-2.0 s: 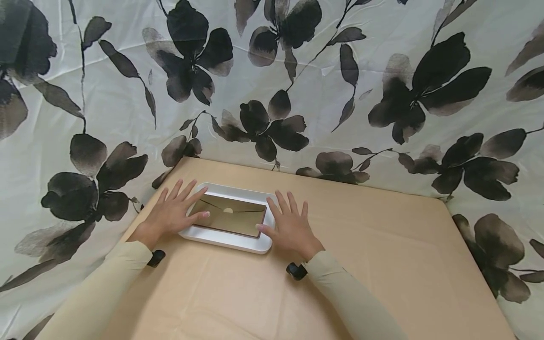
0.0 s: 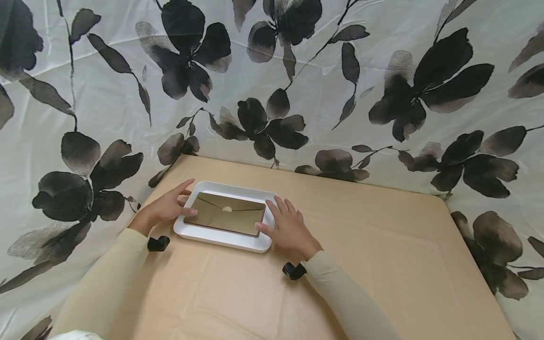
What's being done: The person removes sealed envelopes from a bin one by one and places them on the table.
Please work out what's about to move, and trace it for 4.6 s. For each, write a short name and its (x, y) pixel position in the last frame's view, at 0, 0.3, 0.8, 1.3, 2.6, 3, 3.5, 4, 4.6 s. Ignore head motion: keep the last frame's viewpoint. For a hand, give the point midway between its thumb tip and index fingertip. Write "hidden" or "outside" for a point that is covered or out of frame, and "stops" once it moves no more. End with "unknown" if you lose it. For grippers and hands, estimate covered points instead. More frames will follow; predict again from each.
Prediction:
right hand: (260, 213) (261, 210) (262, 203) (261, 201) (255, 202) (256, 202) (257, 203) (258, 204) (251, 208)

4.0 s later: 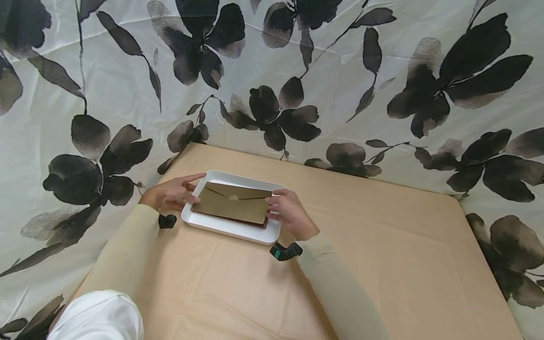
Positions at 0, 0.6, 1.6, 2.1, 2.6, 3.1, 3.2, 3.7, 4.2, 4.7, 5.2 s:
gold envelope: (232, 203) (232, 201) (241, 198) (249, 197) (258, 195) (272, 194) (274, 194) (290, 194) (305, 194) (316, 197) (327, 197)
right hand: (267, 196) (260, 201) (273, 199) (282, 196) (292, 195) (305, 194) (308, 194) (324, 195) (339, 197) (349, 198) (361, 198)

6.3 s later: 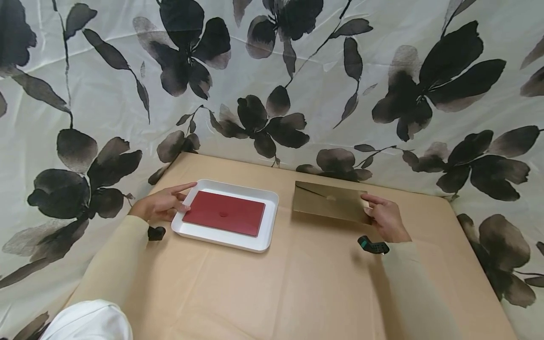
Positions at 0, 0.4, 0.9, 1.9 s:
gold envelope: (331, 201) (336, 202) (343, 203) (360, 204)
right hand: (363, 202) (367, 203) (373, 203) (392, 203)

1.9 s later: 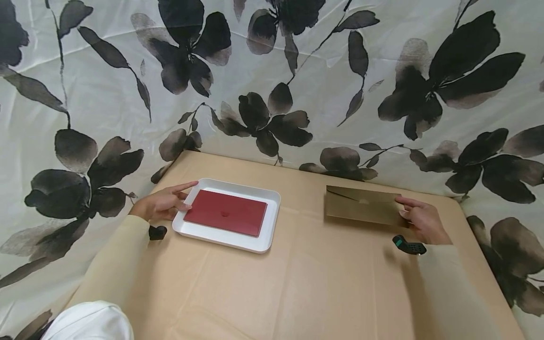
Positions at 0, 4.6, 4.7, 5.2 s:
gold envelope: (365, 205) hidden (407, 215) (408, 215)

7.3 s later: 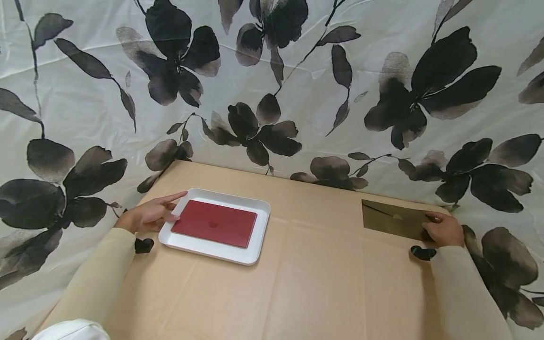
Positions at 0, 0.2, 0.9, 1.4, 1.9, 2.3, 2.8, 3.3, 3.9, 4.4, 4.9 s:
right hand: (429, 219) (429, 219) (432, 219) (425, 219) (417, 216) (412, 216) (406, 215) (400, 215) (393, 214) (387, 213) (375, 212)

